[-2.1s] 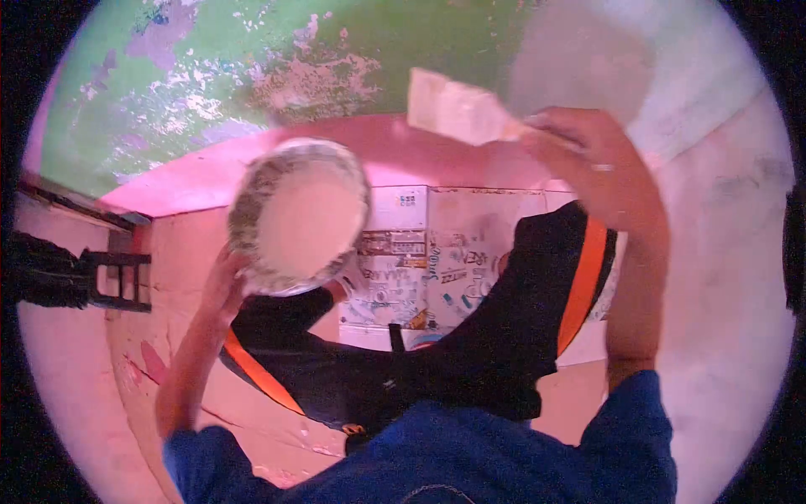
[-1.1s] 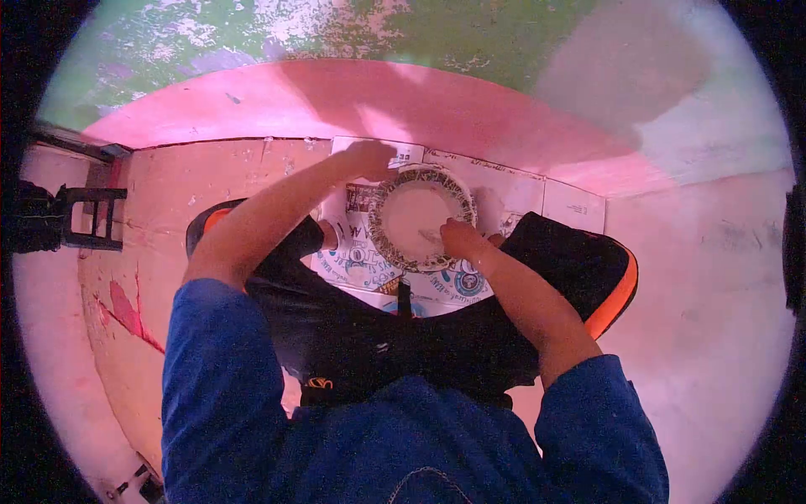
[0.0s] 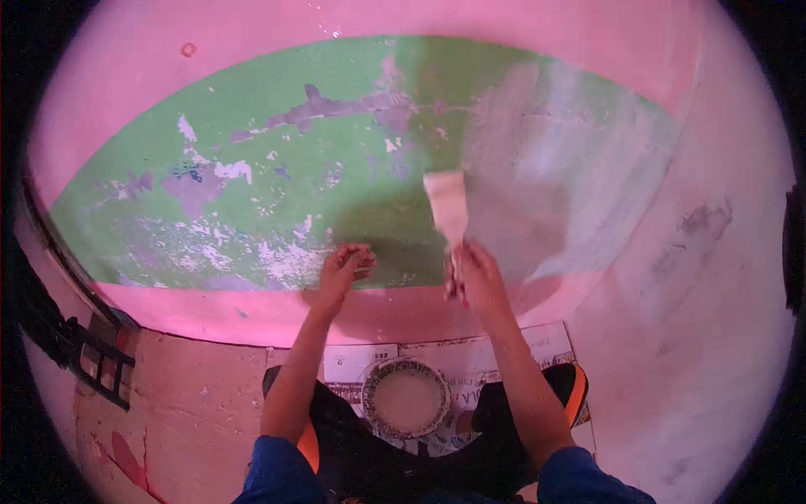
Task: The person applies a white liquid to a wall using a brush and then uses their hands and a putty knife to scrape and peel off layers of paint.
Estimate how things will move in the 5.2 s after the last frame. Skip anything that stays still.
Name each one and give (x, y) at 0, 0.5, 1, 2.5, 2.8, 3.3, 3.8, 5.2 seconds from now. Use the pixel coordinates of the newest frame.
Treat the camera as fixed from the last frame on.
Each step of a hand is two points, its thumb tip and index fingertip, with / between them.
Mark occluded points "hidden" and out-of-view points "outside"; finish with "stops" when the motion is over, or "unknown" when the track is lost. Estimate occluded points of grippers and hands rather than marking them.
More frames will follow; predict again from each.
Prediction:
paintbrush with red-tipped handle: (452, 227) (462, 212) (434, 284) (434, 61) (399, 313) (466, 224) (512, 84) (409, 230)
left hand: (362, 254)/(366, 251) (364, 264)/(367, 264) (351, 273)/(357, 273) (351, 273)/(357, 272) (343, 275)/(349, 273) (349, 275)/(354, 274) (365, 275)/(369, 275) (357, 279)/(362, 279)
right hand: (456, 253)/(449, 266) (465, 235)/(466, 250) (442, 288)/(438, 295) (444, 106)/(435, 130) (404, 313)/(402, 318) (471, 247)/(465, 259) (529, 128)/(515, 130) (416, 268)/(416, 245)

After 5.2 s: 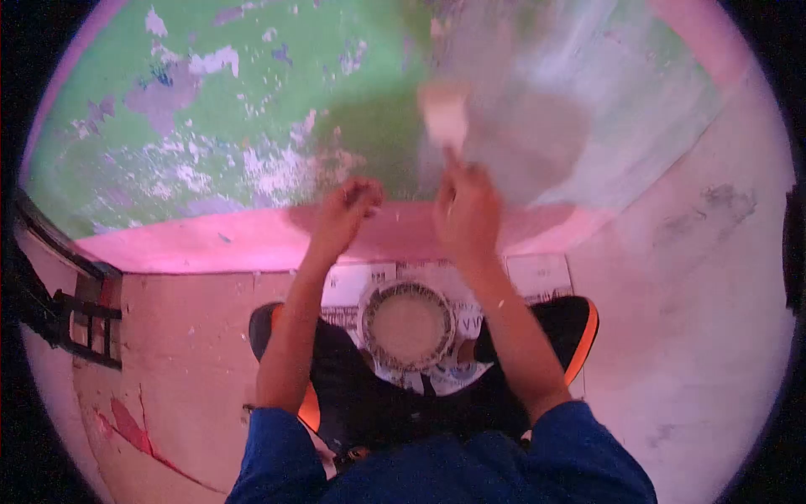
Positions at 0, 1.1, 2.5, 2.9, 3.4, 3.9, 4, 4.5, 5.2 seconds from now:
paintbrush with red-tipped handle: (448, 132) (437, 344) (467, 198) (497, 184) (501, 190) (464, 187) (432, 218) (427, 170) (394, 186)
left hand: (373, 191)/(377, 190) (397, 265)/(393, 246) (376, 249)/(368, 230) (388, 258)/(381, 238) (392, 259)/(386, 238) (392, 262)/(387, 241) (388, 261)/(382, 240) (382, 261)/(375, 241) (375, 255)/(370, 235)
right hand: (454, 180)/(456, 152) (447, 338)/(449, 324) (457, 219)/(454, 219) (488, 205)/(481, 210) (486, 213)/(482, 221) (453, 220)/(449, 230) (434, 235)/(432, 245) (422, 206)/(413, 221) (399, 210)/(395, 220)

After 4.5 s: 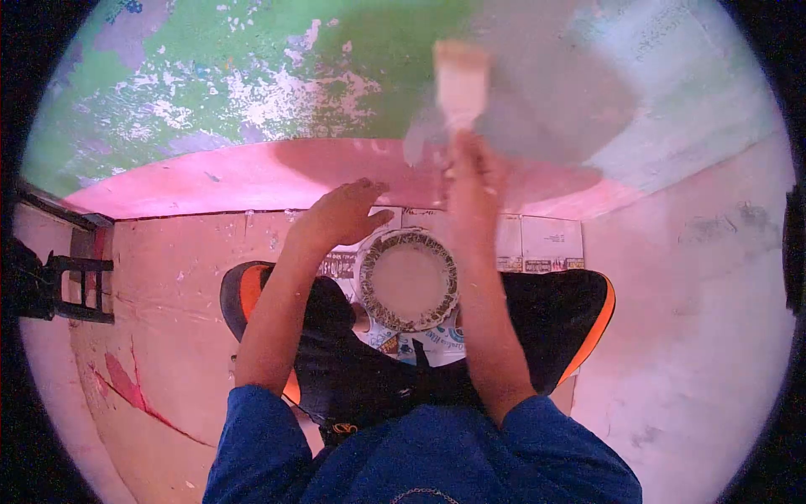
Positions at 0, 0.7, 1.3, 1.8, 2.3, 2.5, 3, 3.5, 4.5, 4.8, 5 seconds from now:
paintbrush with red-tipped handle: (462, 107) (415, 122) (434, 51) (422, 271) (428, 274) (434, 279) (440, 244) (457, 225) (478, 198) (476, 223) (450, 229)
left hand: (391, 213)/(384, 187) (383, 206)/(378, 180) (370, 205)/(363, 184) (375, 203)/(365, 180) (382, 201)/(372, 184) (386, 211)/(380, 211) (383, 238)/(397, 223) (385, 233)/(403, 218) (385, 227)/(405, 217) (386, 231)/(403, 215) (389, 236)/(402, 217)
right hand: (450, 152)/(436, 169) (420, 153)/(412, 165) (447, 95)/(431, 118) (437, 268)/(441, 266) (444, 287)/(446, 281) (447, 293)/(450, 288) (450, 248)/(445, 259) (462, 229)/(454, 239) (479, 204)/(475, 213) (474, 233)/(476, 239) (453, 229)/(456, 232)

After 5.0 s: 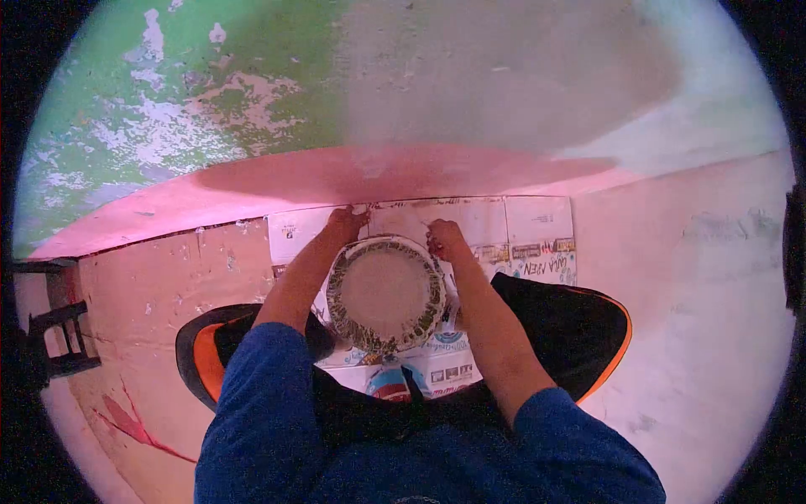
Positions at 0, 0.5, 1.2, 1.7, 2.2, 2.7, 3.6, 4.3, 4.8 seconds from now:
paintbrush with red-tipped handle: (424, 229) (466, 232) (406, 304) (413, 309) (420, 313) (427, 317) (428, 234) (418, 199) (406, 217)
left hand: (354, 241)/(367, 215) (355, 234)/(362, 221) (356, 277)/(354, 259) (363, 239)/(355, 221) (369, 220)/(361, 203) (355, 251)/(343, 234) (357, 239)/(368, 223) stops
right hand: (428, 229)/(432, 232) (486, 262)/(481, 259) (416, 305)/(413, 293) (390, 356)/(387, 342) (414, 348)/(416, 330) (435, 334)/(442, 327) (425, 235)/(429, 245) (417, 207)/(417, 215) (406, 214)/(407, 218)

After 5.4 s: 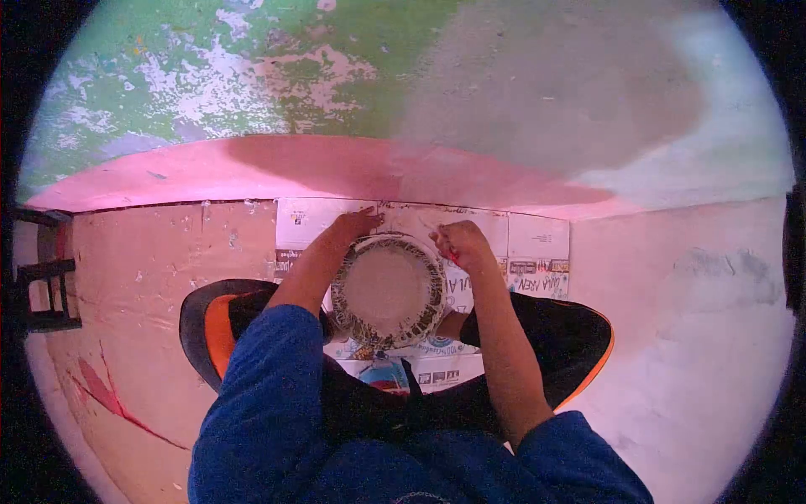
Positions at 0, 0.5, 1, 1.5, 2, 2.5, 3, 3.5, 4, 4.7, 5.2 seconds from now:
paintbrush with red-tipped handle: (436, 233) (400, 215) (472, 207) (430, 220) (461, 237) (494, 213) (447, 209) (482, 225) (398, 307) (432, 314) (429, 309)
left hand: (368, 235)/(383, 222) (371, 240)/(382, 218) (365, 240)/(379, 222) (368, 236)/(384, 219) (369, 237)/(383, 221) (371, 235)/(384, 221) (371, 232)/(382, 219) (373, 228)/(381, 215) (337, 226)/(341, 214) (358, 230)/(367, 208) (360, 237)/(375, 213)
right hand: (441, 224)/(436, 229) (400, 204)/(398, 207) (481, 217)/(474, 222) (431, 213)/(430, 216) (462, 247)/(464, 253) (493, 220)/(487, 227) (452, 208)/(451, 215) (488, 247)/(477, 250) (410, 312)/(413, 307) (444, 330)/(448, 324) (443, 322)/(446, 312)

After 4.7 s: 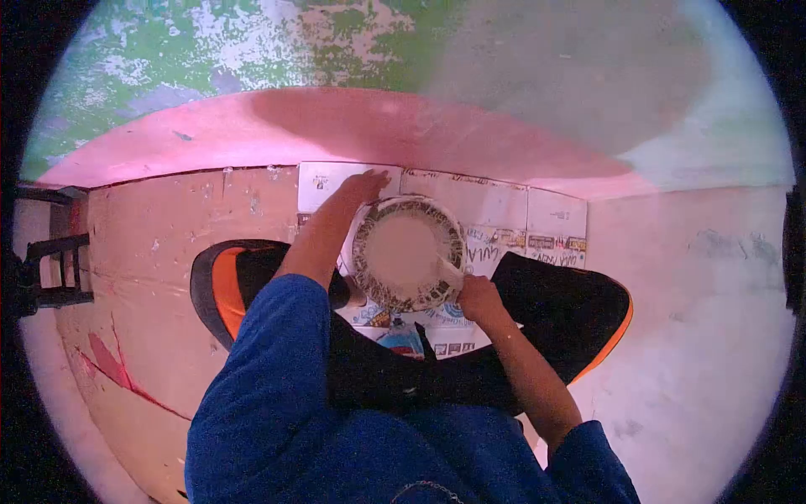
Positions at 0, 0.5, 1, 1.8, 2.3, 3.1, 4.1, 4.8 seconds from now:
paintbrush with red-tipped handle: (452, 276) (450, 271) (460, 238) (421, 175) (457, 156) (413, 168) (569, 100) (436, 176)
left hand: (380, 196)/(390, 175) (382, 203)/(397, 180) stops
right hand: (464, 292)/(468, 287) (463, 284)/(466, 274) (464, 262)/(470, 258) (419, 171)/(423, 174) (458, 162)/(455, 168) (418, 160)/(419, 163) (560, 138)/(554, 141) (436, 169)/(439, 172)

